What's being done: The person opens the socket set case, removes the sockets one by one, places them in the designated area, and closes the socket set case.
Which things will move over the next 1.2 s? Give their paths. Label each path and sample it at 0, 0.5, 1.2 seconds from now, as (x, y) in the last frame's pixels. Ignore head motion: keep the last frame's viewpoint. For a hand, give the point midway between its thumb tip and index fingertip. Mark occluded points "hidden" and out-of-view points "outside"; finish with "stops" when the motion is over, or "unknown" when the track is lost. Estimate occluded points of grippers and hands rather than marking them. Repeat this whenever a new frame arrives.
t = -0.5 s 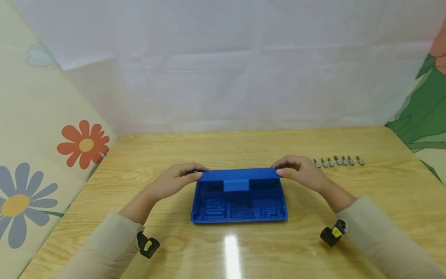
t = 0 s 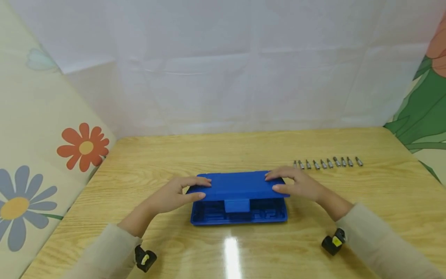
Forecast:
left hand: (196, 189) (199, 207) (230, 209)
right hand: (254, 182) (252, 194) unknown

